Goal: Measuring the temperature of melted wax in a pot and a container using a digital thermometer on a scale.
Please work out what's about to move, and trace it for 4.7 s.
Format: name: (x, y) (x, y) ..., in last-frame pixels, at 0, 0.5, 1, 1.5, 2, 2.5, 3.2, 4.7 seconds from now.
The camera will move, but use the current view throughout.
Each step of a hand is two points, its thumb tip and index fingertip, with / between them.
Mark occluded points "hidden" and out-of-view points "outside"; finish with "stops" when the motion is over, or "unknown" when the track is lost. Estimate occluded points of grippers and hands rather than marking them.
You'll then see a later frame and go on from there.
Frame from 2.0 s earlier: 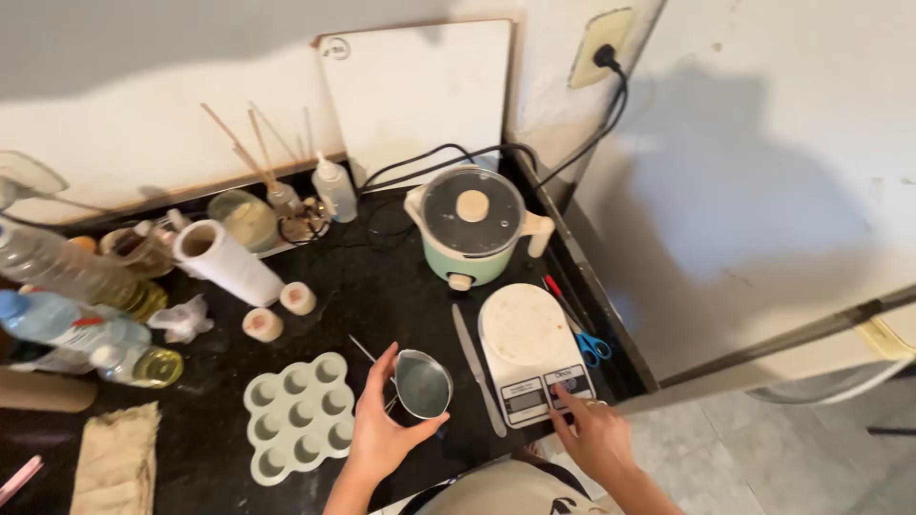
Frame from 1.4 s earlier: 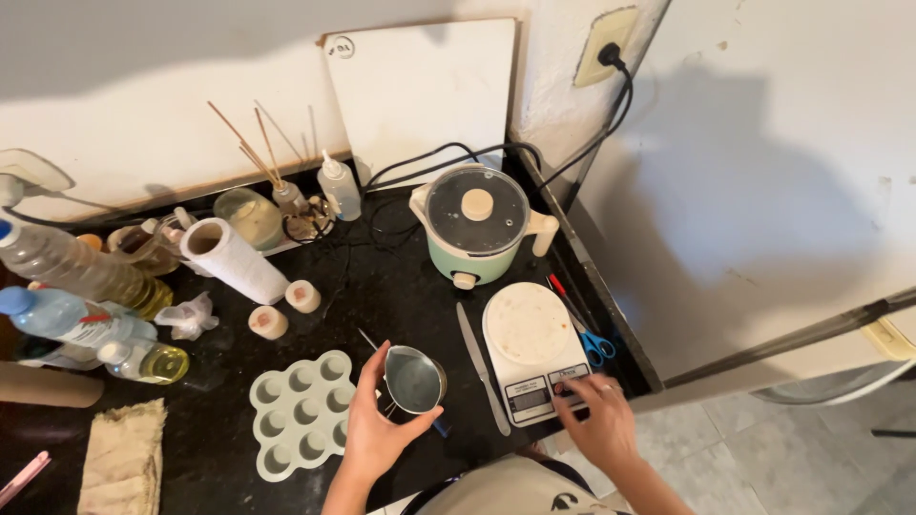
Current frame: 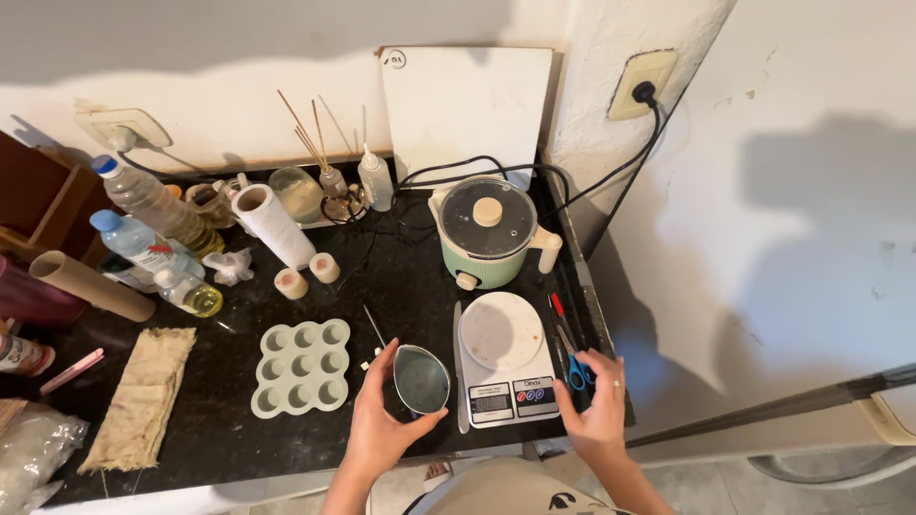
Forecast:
small metal pouring pitcher: (419, 382) (493, 320) stops
glass pot lid with cream knob: (487, 216) (487, 216) (487, 216) (487, 216) (487, 216) (487, 216) (492, 194) (398, 286)
left hand: (442, 412)/(394, 342) (508, 352)/(476, 282) (503, 432)/(466, 352) (500, 421)/(465, 365) (497, 420)/(464, 364) (458, 311)/(457, 290) (485, 202)/(490, 168) (418, 309)/(399, 283)
right hand: (557, 384)/(579, 357) (568, 391)/(584, 361) (553, 401)/(557, 380) (536, 415)/(538, 394) (535, 416)/(539, 394) (567, 362)/(567, 347) (561, 411)/(566, 398) (546, 229)/(542, 238)

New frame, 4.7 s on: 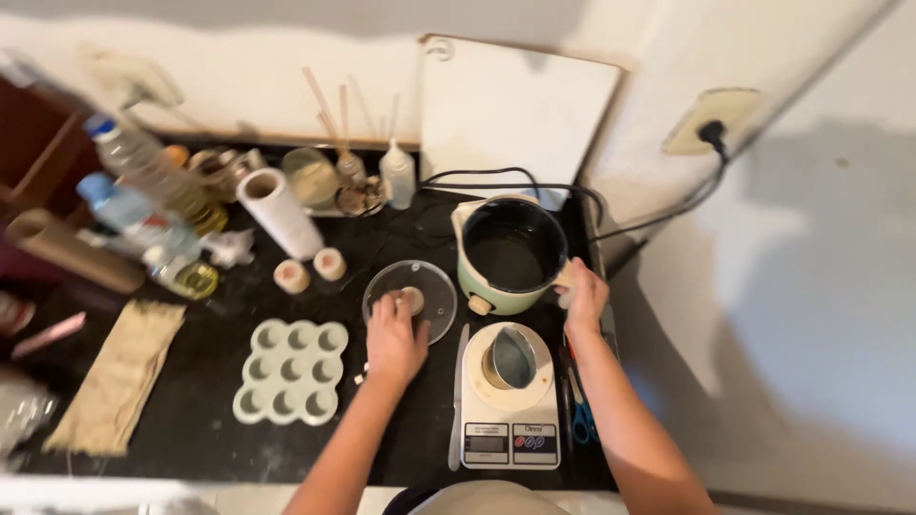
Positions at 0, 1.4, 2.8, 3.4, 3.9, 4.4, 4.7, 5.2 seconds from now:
mint green electric pot: (510, 255) (591, 290) (587, 316) stops
left hand: (426, 327)/(409, 297) (420, 439)/(420, 426) stops
right hand: (575, 259)/(568, 267) (659, 227)/(650, 228) (646, 241)/(665, 261) (647, 241)/(674, 260) stops

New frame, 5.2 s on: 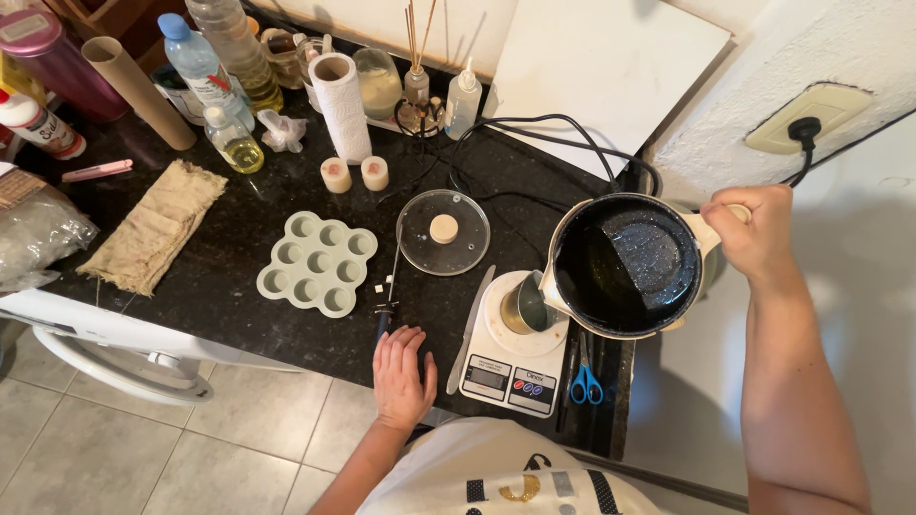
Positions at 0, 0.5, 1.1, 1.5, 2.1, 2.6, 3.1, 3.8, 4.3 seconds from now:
right hand: (710, 210)/(735, 233) (707, 209)/(724, 232) (707, 208)/(715, 227) (708, 209)/(727, 229) (708, 209)/(732, 229) (708, 208)/(728, 230) (709, 208)/(731, 229) (708, 207)/(723, 228) (708, 208)/(716, 228)

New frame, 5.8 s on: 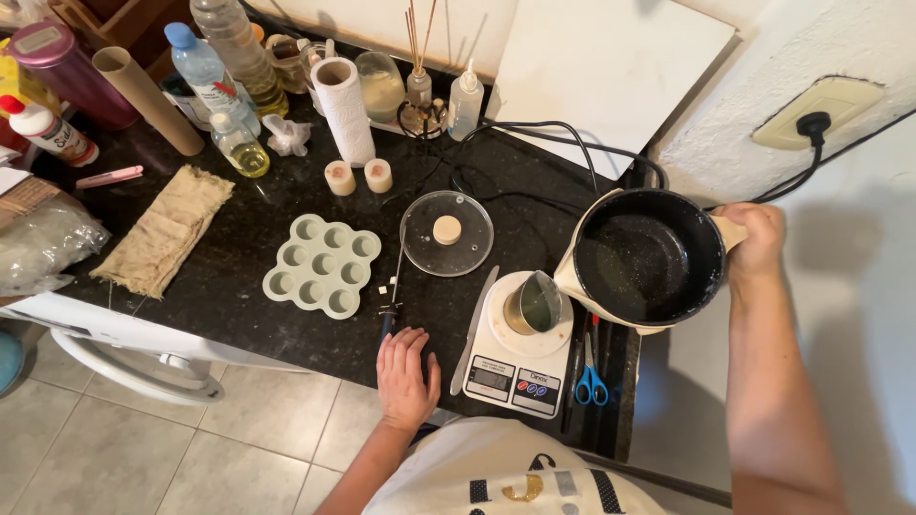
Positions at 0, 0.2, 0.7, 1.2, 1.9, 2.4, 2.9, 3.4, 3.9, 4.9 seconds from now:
small metal pouring pitcher: (532, 305) (532, 305) (531, 307) (524, 289) (476, 281) (443, 301) (433, 317) stops
mint green electric pot: (644, 262) (645, 261) (639, 266) (631, 272) (598, 221) (577, 204) (569, 208) (565, 209) (571, 215) (558, 214)
left hand: (430, 354)/(428, 336) (427, 353)/(429, 337) (538, 350)/(515, 267) (540, 326)/(501, 240) (498, 315)/(442, 234) (463, 330)/(409, 257) (445, 341)/(411, 271) (419, 325)/(415, 244) (477, 196)/(474, 184) (498, 139)/(496, 140)
right hand: (730, 219)/(719, 224) (730, 219)/(719, 224) (726, 219)/(715, 226) (719, 226)/(711, 235) (682, 197)/(677, 210) (654, 197)/(647, 210) (639, 218)/(636, 228) (638, 218)/(638, 231) (646, 217)/(636, 230) (647, 212)/(645, 215)

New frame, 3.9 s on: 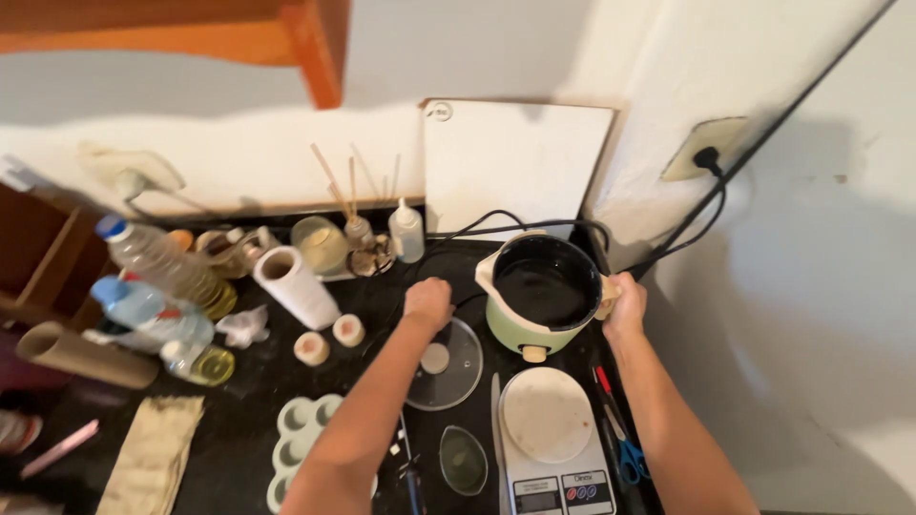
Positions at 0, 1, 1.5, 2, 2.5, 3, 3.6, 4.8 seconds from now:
glass pot lid with cream knob: (437, 362) (437, 362) (437, 362) (437, 362) (437, 359) (491, 292) (543, 283) (528, 293)
left hand: (450, 308)/(442, 297) (453, 258)/(451, 257) (388, 383)/(394, 376) (397, 392)/(399, 385) (441, 371)/(444, 335) (487, 311)/(470, 276) (552, 294)/(558, 256) outside/(322, 500)
right hand: (611, 276)/(607, 290) (611, 275)/(609, 275) (519, 358)/(531, 364) (516, 358)/(536, 360) (544, 380)/(572, 365) (596, 404)/(609, 389) (615, 411)/(617, 398) outside/(436, 510)

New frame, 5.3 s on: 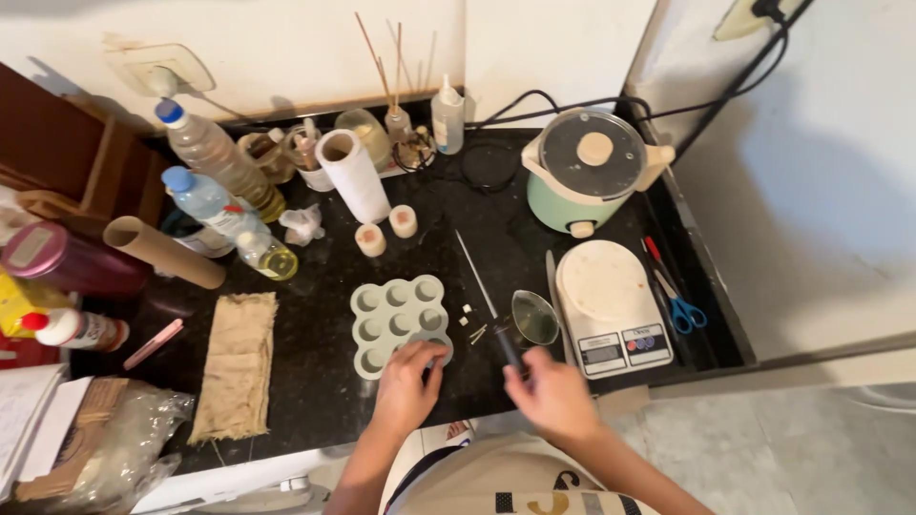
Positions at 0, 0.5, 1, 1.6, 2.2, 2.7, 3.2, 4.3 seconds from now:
black digital probe thermometer: (498, 323) (624, 335) (562, 304) (554, 319) (547, 321) (555, 320) (556, 317) (587, 361)
left hand: (436, 361)/(448, 353) (488, 375)/(495, 363) (555, 354)/(506, 295) (547, 349)/(499, 295) (545, 350)/(504, 294) (543, 350)/(505, 297) (545, 349)/(503, 296) (539, 345)/(512, 304)
right hand: (509, 373)/(521, 373) (667, 355)/(665, 335) (556, 315)/(558, 302) (541, 322)/(541, 312) (540, 330)/(536, 320) (545, 326)/(541, 315) (549, 325)/(543, 316) (581, 365)/(581, 351)

